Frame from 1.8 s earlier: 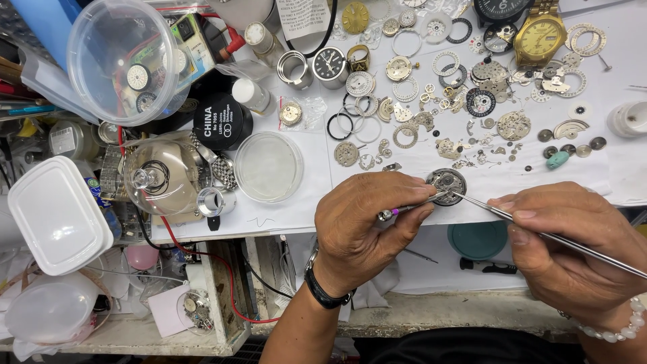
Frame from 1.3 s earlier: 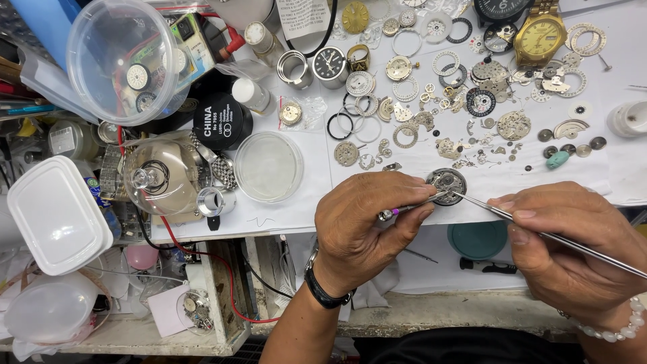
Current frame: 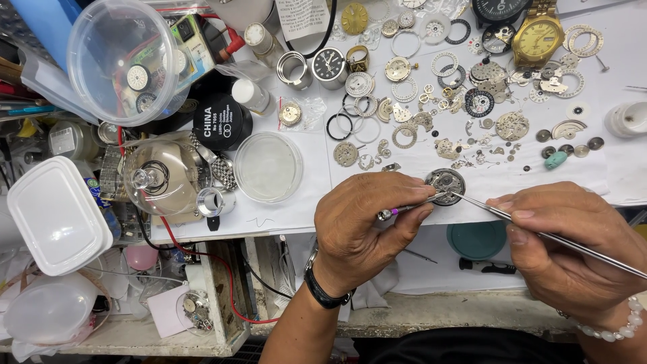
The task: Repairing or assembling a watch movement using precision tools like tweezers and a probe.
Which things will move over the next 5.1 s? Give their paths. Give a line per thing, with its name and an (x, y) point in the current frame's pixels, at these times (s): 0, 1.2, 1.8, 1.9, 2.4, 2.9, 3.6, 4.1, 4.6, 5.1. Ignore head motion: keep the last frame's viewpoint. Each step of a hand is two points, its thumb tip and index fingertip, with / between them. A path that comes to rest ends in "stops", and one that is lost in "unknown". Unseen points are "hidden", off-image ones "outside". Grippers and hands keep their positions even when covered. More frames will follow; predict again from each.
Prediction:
small screwdriver with purple band: (407, 207) (408, 208) (408, 209) (408, 209) (408, 209) (408, 210) (408, 212) (409, 215) (400, 214) (394, 211)
long metal tweezers: (553, 238) (567, 246) (570, 247) (574, 248) (579, 249) (577, 252) (581, 258) (579, 260) (575, 257) (582, 232)
left hand: (428, 204)/(422, 194) (429, 208)/(423, 197) (429, 208)/(423, 197) (430, 209)/(426, 197) (428, 209)/(424, 197) (429, 209)/(424, 197) (430, 210)/(426, 198) (430, 213)/(426, 204) (422, 217)/(418, 203) (417, 214)/(407, 201)
right hand: (510, 219)/(516, 214) (510, 224)/(517, 215) (513, 229)/(522, 215) (513, 230)/(524, 212) (516, 233)/(522, 212) (522, 237)/(520, 210) (520, 239)/(521, 210) (519, 241)/(521, 214) (520, 236)/(523, 214) (542, 226)/(551, 189)

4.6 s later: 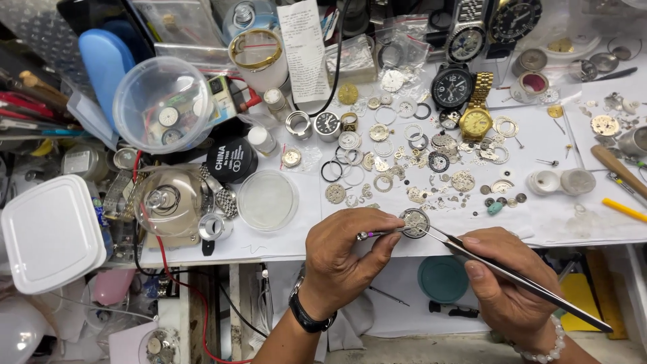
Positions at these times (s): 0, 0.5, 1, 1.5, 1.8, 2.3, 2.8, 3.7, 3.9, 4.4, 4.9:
long metal tweezers: (512, 277) (515, 257) (501, 253) (496, 258) stops
right hand: (473, 261)/(473, 244) (487, 253)/(492, 224) (472, 249)/(476, 238) (467, 249)/(467, 240) stops

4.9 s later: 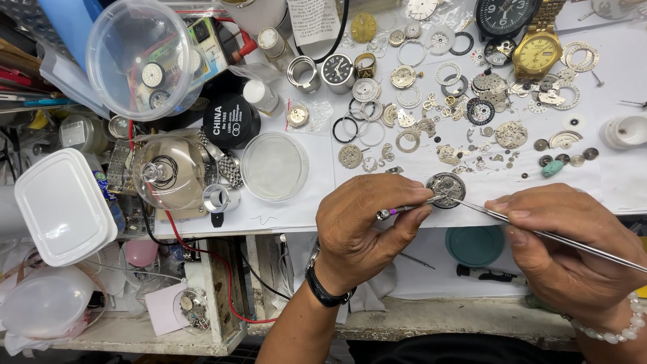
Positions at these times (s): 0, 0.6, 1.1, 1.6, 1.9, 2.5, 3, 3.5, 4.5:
small screwdriver with purple band: (407, 207) (394, 197) (391, 196) (414, 188) (417, 189) (421, 190) (421, 191) (420, 190) (409, 201)
long metal tweezers: (552, 237) (537, 241) (564, 240) (555, 228) (549, 234) (547, 237) (548, 237) (546, 237) (575, 223)
left hand: (425, 205)/(422, 194) (410, 203)/(410, 187) (409, 200)/(407, 185) (432, 191)/(427, 179) (434, 192)/(432, 180) (441, 192)/(436, 180) (441, 193)/(437, 181) (440, 194)/(436, 182) (431, 203)/(426, 191)
right hand: (507, 223)/(513, 213) (500, 224)/(507, 198) (523, 208)/(552, 173) (521, 224)/(522, 205) (513, 223)/(510, 216) (512, 228)/(506, 217) (511, 227)/(502, 216) (507, 227)/(502, 213) (540, 213)/(535, 174)

